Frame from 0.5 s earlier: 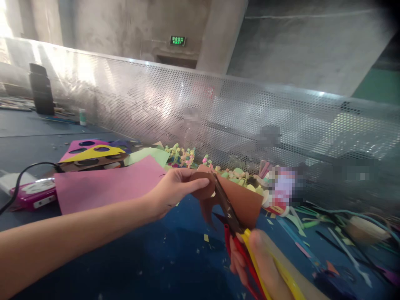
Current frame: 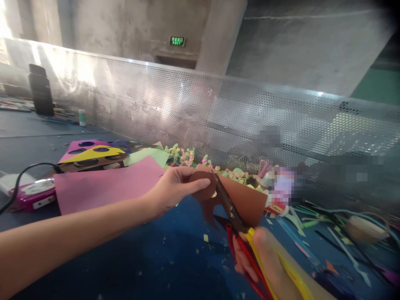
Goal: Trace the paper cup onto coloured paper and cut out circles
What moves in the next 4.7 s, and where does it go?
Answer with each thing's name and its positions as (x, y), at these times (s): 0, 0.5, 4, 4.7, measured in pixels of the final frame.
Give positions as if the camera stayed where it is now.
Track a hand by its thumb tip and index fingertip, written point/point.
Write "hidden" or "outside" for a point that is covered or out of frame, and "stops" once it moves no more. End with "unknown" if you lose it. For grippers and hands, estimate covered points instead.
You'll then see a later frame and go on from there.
red and yellow scissors: (239, 229) (241, 228) (237, 230) (247, 220)
brown paper sheet: (234, 197) (234, 198) (213, 236) (220, 246)
left hand: (211, 182)/(212, 181) (211, 179)/(214, 181) (210, 186)/(211, 192) (206, 230)/(207, 229)

